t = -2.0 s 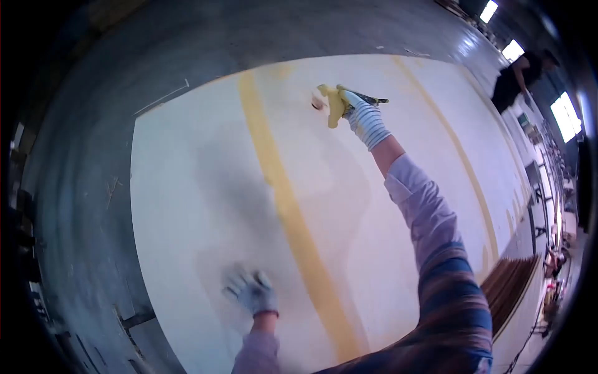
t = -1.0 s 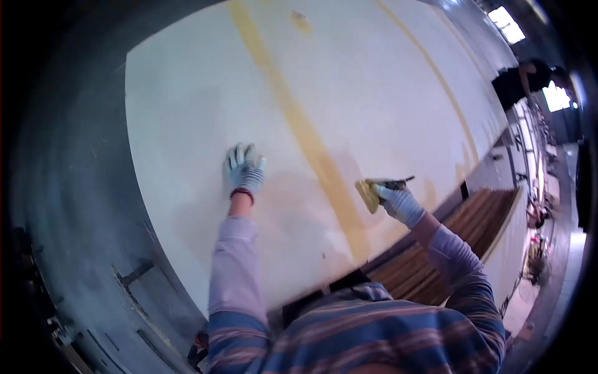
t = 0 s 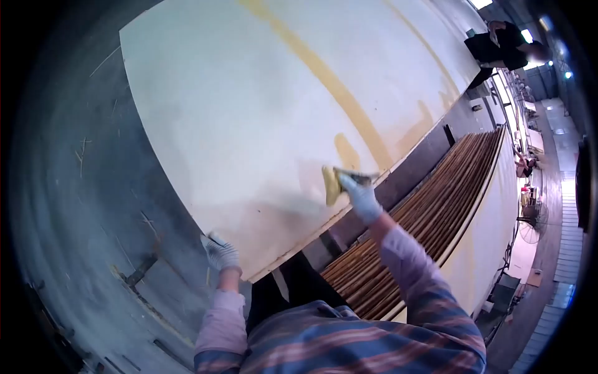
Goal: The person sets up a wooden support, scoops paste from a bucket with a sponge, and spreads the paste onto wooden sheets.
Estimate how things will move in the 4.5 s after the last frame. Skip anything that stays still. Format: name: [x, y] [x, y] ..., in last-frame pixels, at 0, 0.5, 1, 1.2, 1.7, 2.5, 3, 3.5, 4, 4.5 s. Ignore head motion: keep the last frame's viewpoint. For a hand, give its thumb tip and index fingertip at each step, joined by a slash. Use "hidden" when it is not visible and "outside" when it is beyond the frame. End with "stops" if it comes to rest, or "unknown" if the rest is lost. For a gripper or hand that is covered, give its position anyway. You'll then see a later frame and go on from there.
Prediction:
paste-covered spreader (sponge/scraper): [338, 182] [265, 263] [276, 351] outside hidden hidden hidden outside stops
large plywood sheet: [322, 79] [322, 79] [322, 79] [322, 79] [352, 65] [445, 157] [473, 71] [527, 212] [436, 275] [436, 275]
left hand: [214, 232]/[209, 232] [215, 233]/[214, 237] [142, 215]/[152, 219] [170, 178]/[184, 184] [193, 192]/[195, 191] [241, 63]/[257, 63] [378, 318]/[372, 286] [375, 318]/[370, 306] [353, 311]/[345, 305] [360, 320]/[353, 316]
right hand: [339, 174]/[340, 164] [260, 270]/[254, 256] outside/[293, 372] outside [235, 269]/[237, 260] [378, 372]/[369, 370] [326, 318]/[312, 309] [346, 343]/[332, 340] [340, 330]/[342, 332] outside

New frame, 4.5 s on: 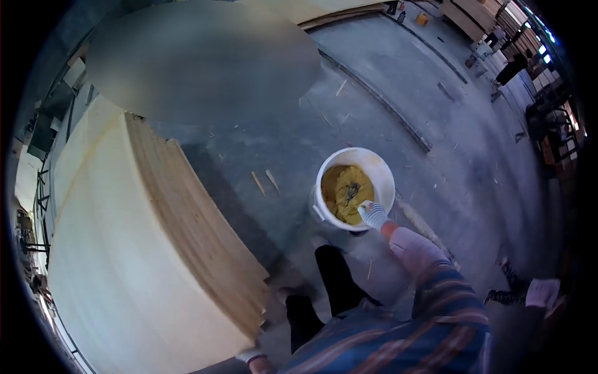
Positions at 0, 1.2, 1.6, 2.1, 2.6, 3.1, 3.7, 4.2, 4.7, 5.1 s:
paste-covered spreader (sponge/scraper): [351, 193] [349, 202] [260, 304] outside [86, 294] [114, 326] outside [74, 313] [104, 363] outside
left hand: [235, 345]/[239, 337] [240, 344]/[250, 347] [260, 367]/[257, 359] outside [128, 359]/[123, 358] [127, 358]/[122, 356] [124, 371]/[117, 365] outside outside/[109, 373] outside
right hand: [357, 209]/[356, 212] [342, 204]/[337, 201] [263, 296]/[253, 293] outside [84, 290]/[84, 289] [116, 328]/[114, 325] outside [72, 309]/[72, 307] [106, 365]/[105, 363] outside

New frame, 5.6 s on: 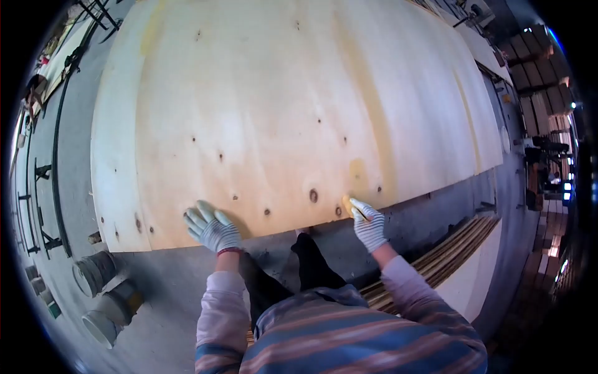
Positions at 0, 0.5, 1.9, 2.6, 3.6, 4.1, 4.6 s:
paste-covered spreader (sponge/scraper): [352, 207] [310, 186] [164, 240] [129, 100] [117, 239] [156, 334] outside
left hand: [217, 212]/[197, 203] [140, 212]/[125, 205] [103, 189]/[92, 179] [98, 171]/[92, 165] [95, 174]/[95, 166] [136, 268]/[140, 251] [271, 371]/[283, 373]
right hand: [352, 208]/[351, 200] [313, 182]/[313, 176] [165, 236]/[164, 229] [127, 106]/[129, 102] [114, 238]/[115, 234] [149, 334]/[152, 326] outside

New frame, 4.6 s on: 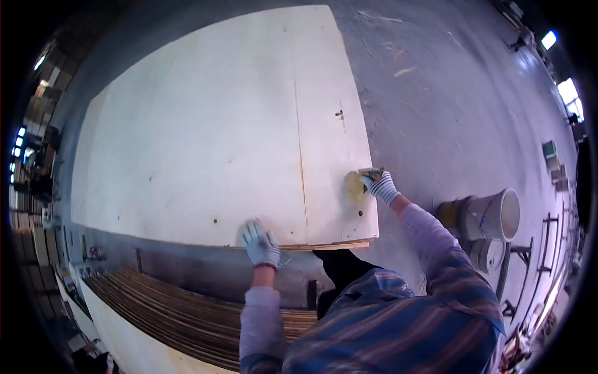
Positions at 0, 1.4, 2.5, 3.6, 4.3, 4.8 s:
paste-covered spreader (sponge/scraper): [360, 181] [288, 153] [206, 229] [143, 227] [136, 233] [152, 104]
left hand: [269, 233]/[255, 221] [226, 161]/[211, 157] [187, 185]/[175, 176] [128, 192]/[127, 182] [120, 190]/[117, 180] [114, 165]/[111, 159]
right hand: [362, 176]/[360, 172] [293, 160]/[285, 153] [206, 241]/[206, 228] [142, 232]/[145, 225] [136, 236]/[137, 231] [150, 104]/[154, 103]

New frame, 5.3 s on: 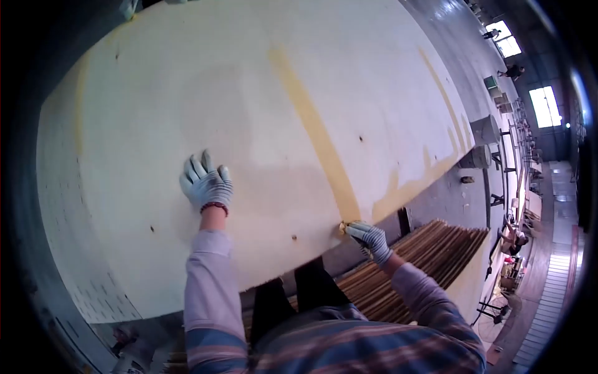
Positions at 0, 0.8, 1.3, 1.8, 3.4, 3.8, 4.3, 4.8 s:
paste-covered spreader (sponge/scraper): [347, 229] [329, 175] [304, 225] [289, 262] [161, 308] [140, 273] [84, 221] [84, 223]
left hand: [218, 171]/[202, 158] [173, 239]/[155, 230] [159, 254]/[142, 245] [157, 254]/[140, 244] [98, 265]/[86, 256] [80, 253]/[71, 246] [67, 244]/[61, 237] [68, 242]/[61, 237]
right hand: [350, 233]/[346, 223] [333, 173]/[327, 170] [315, 233]/[311, 226] [291, 264]/[291, 254] [162, 313]/[161, 306] [140, 271]/[138, 269] [83, 216]/[84, 214] [84, 224]/[82, 217]

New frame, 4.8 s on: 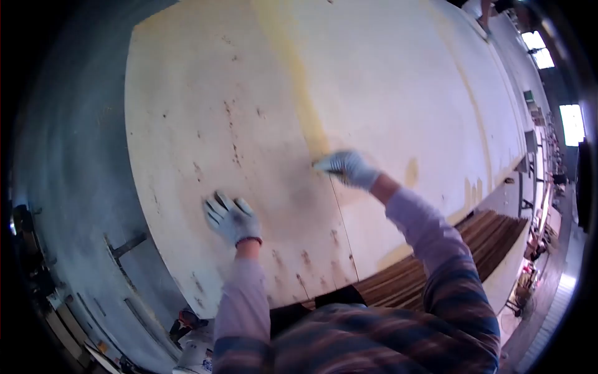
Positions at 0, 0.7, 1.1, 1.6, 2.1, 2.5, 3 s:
paste-covered spreader (sponge/scraper): [321, 165] [355, 211] [338, 212] [326, 278] [278, 306] [269, 300] [197, 322]
left hand: [238, 198]/[217, 192] [221, 250]/[204, 240] [223, 248]/[207, 237] [185, 260]/[168, 251] [174, 264]/[159, 254] [171, 258]/[162, 250] [176, 253]/[163, 245]
right hand: [323, 167]/[318, 158] [365, 207]/[360, 198] [341, 217]/[335, 211] [333, 285]/[326, 279] [284, 310]/[286, 304] [273, 305]/[273, 297] [198, 325]/[202, 320]

